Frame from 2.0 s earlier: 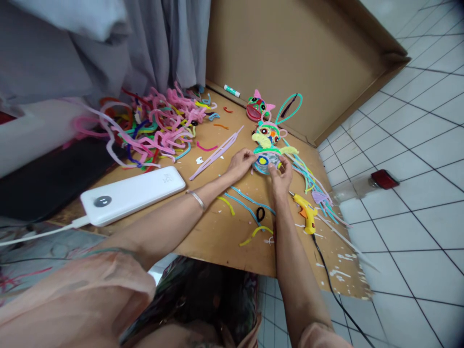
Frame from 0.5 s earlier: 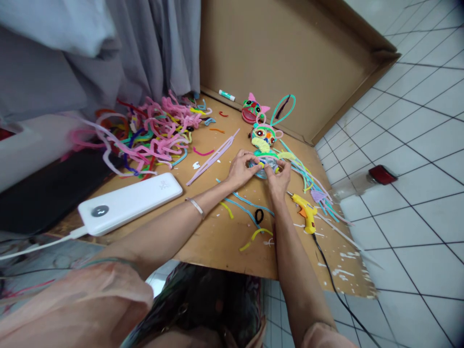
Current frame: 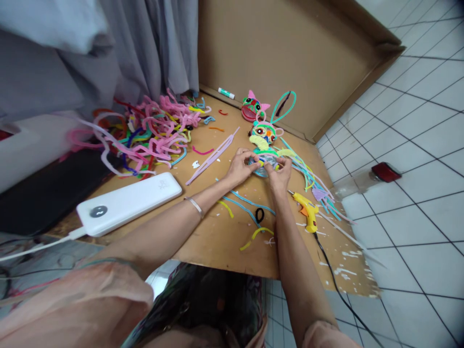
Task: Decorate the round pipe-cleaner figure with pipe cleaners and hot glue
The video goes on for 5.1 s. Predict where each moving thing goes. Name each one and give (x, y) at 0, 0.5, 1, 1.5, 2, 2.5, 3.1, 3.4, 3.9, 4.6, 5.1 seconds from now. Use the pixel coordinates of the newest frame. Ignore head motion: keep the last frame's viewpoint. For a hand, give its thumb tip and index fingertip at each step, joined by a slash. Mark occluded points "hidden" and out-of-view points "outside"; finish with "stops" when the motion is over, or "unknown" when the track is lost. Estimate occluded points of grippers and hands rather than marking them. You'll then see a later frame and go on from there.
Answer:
left hand: (260, 165)/(258, 163) (255, 159)/(254, 156) (255, 158)/(253, 159) (255, 160)/(253, 159) (254, 161)/(252, 158) (255, 160)/(252, 159) (253, 159)/(252, 158) (249, 159)/(250, 158) (243, 156)/(243, 165) (247, 156)/(243, 168) (247, 156)/(247, 168)
right hand: (266, 162)/(277, 160) (268, 162)/(276, 159) (267, 164)/(277, 160) (267, 164)/(277, 160) (266, 164)/(277, 160) (267, 165)/(277, 160) (273, 162)/(278, 158) (277, 162)/(279, 159) (291, 171)/(284, 172) (276, 167)/(272, 171) (274, 172)/(267, 172)

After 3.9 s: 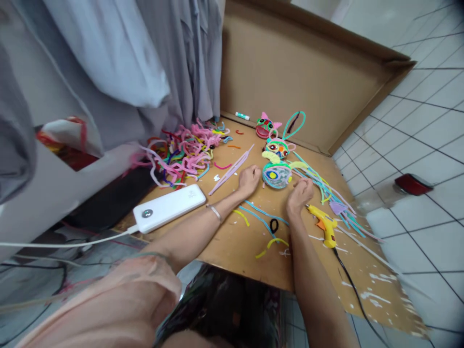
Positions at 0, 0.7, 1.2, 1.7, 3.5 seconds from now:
left hand: (257, 170)/(256, 178) (260, 169)/(257, 180) (261, 170)/(260, 180) (261, 172)/(261, 180) (193, 159)/(183, 145)
right hand: (303, 183)/(296, 184) (287, 179)/(283, 182) (285, 183)/(279, 184) (289, 180)/(285, 177) (281, 185)/(274, 184)

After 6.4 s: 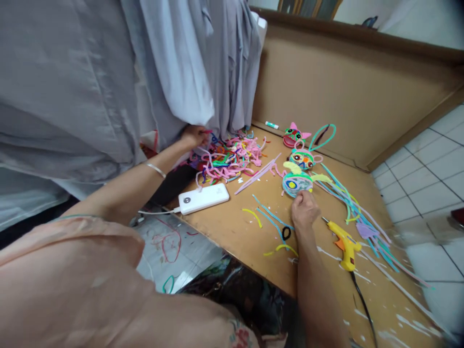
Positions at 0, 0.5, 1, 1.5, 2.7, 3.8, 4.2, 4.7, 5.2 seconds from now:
right hand: (301, 197)/(295, 194) (301, 196)/(295, 194) (300, 197)/(295, 194) (314, 196)/(310, 189) (308, 194)/(303, 188) (301, 195)/(296, 188) (299, 196)/(295, 189) (306, 195)/(303, 187) (305, 195)/(301, 188)

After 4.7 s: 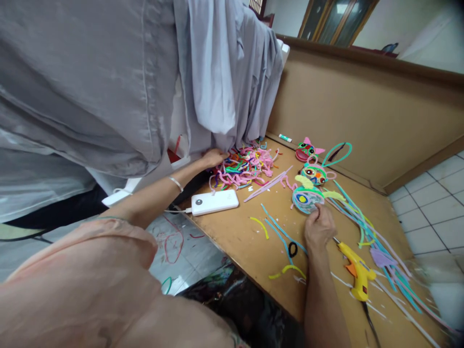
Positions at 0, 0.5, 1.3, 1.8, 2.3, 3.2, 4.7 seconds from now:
dark blue pipe cleaner: hidden (231, 150) (268, 153) (301, 206) (315, 213) (311, 203) (285, 205)
left hand: (228, 156)/(225, 162) (232, 151)/(229, 152) (265, 151)/(265, 160) (304, 201)/(296, 209) (306, 214)/(299, 222) (293, 188)/(287, 202) (293, 187)/(287, 200)
right hand: (318, 212)/(314, 204) (316, 211)/(312, 204) (329, 212)/(320, 213) (317, 206)/(314, 199) (330, 209)/(318, 211) (341, 202)/(329, 217) (291, 204)/(293, 207)

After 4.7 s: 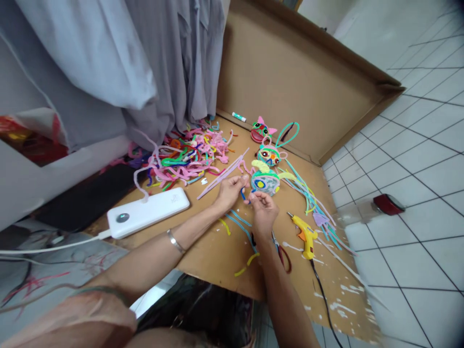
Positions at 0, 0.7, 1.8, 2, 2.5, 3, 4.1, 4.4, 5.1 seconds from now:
dark blue pipe cleaner: (244, 195) (248, 193) (258, 183) (261, 185) (260, 191) (259, 180) (270, 191) stops
left hand: (250, 175)/(246, 189) (254, 178)/(251, 190) (261, 189)/(250, 198) (263, 194)/(250, 201) (258, 180)/(256, 195) (265, 196)/(254, 199) (263, 204)/(261, 195) (265, 196)/(255, 200) (265, 193)/(258, 194)
right hand: (250, 193)/(252, 195) (249, 195)/(248, 195) (258, 191)/(256, 189) (256, 192)/(253, 193) (264, 191)/(265, 192) (266, 190)/(264, 192) (276, 188)/(275, 192) (270, 189)/(269, 195) (266, 189)/(266, 195)

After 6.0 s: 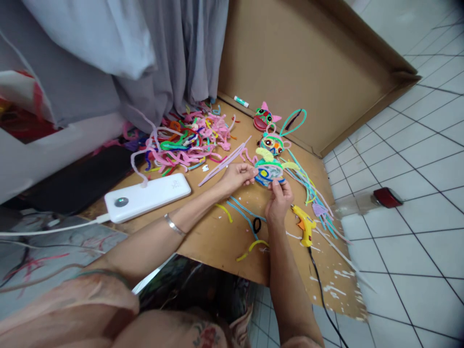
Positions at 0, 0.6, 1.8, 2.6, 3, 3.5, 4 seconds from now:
dark blue pipe cleaner: (266, 183) (259, 179) (264, 177) (257, 178) (263, 184) stops
left hand: (264, 172)/(254, 177) (257, 166)/(248, 175) (267, 191)/(258, 191) (262, 168)/(254, 170) (263, 179)/(258, 180) (260, 185)/(257, 186) (260, 184)/(256, 185)
right hand: (276, 181)/(276, 182) (260, 183)/(255, 179) (270, 180)/(263, 180) (259, 180)/(258, 178) (271, 178)/(274, 182) (273, 176)/(274, 180) (268, 180)/(276, 183)

